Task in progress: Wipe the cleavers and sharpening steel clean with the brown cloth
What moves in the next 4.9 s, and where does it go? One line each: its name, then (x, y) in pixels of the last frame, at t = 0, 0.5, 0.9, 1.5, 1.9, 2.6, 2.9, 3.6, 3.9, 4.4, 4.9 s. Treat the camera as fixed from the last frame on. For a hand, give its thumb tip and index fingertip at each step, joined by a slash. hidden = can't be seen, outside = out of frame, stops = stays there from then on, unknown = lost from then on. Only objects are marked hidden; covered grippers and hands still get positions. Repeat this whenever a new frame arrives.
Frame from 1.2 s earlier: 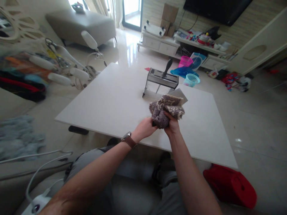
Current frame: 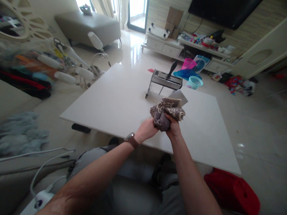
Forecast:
steel cleaver with black handle: (178, 97) (178, 97) (178, 97) (178, 97) (178, 97) (178, 97) (178, 97) (177, 97) (177, 98) (164, 101) (178, 97)
brown patterned cloth: (167, 113) (166, 114) (166, 114) (166, 114) (166, 114) (166, 113) (166, 114) (166, 114) (166, 114) (179, 110) (167, 114)
right hand: (164, 114)/(167, 111) (164, 114)/(166, 111) (164, 114)/(166, 111) (164, 114)/(167, 111) (164, 114)/(166, 111) (164, 114)/(166, 111) (164, 114)/(166, 111) (164, 114)/(166, 111) (164, 114)/(166, 111) (174, 111)/(175, 109) (164, 113)/(168, 110)

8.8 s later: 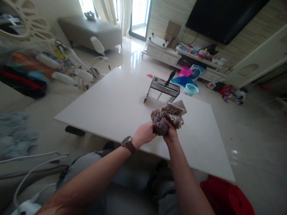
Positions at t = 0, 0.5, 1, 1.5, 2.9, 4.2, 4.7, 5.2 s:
steel cleaver with black handle: (179, 106) (179, 106) (178, 106) (179, 106) (178, 106) (164, 119) (158, 119) (158, 120)
brown patterned cloth: (166, 118) (166, 119) (166, 118) (165, 118) (165, 118) (192, 118) (178, 121) (179, 120)
left hand: (156, 132)/(156, 132) (156, 132)/(155, 132) (156, 132)/(155, 132) (156, 132)/(155, 132) (156, 132)/(155, 132) (146, 128)/(147, 129) (140, 124)/(141, 125) (141, 125)/(140, 126)
right hand: (164, 119)/(165, 117) (163, 118)/(164, 117) (163, 119)/(164, 117) (163, 119)/(164, 117) (162, 119)/(163, 117) (187, 117)/(188, 115) (174, 120)/(179, 112) (174, 119)/(180, 114)

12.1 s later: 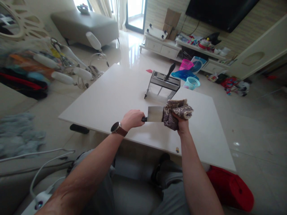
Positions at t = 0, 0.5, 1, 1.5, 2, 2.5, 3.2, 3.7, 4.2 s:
steel cleaver with black handle: (157, 114) (157, 115) (157, 114) (158, 113) (148, 90) (165, 96) (171, 95) stops
brown patterned cloth: (177, 113) (177, 113) (177, 113) (179, 112) (186, 109) (172, 110) (167, 112) stops
left hand: (141, 120)/(141, 121) (141, 120)/(141, 121) (141, 120)/(141, 121) (140, 118)/(140, 119) (147, 111)/(142, 115) (157, 122)/(152, 125) (156, 123)/(153, 123) stops
right hand: (172, 113)/(178, 108) (172, 113)/(178, 108) (171, 113)/(178, 108) (175, 111)/(180, 108) (192, 111)/(186, 106) (174, 111)/(170, 109) (164, 113)/(168, 109) stops

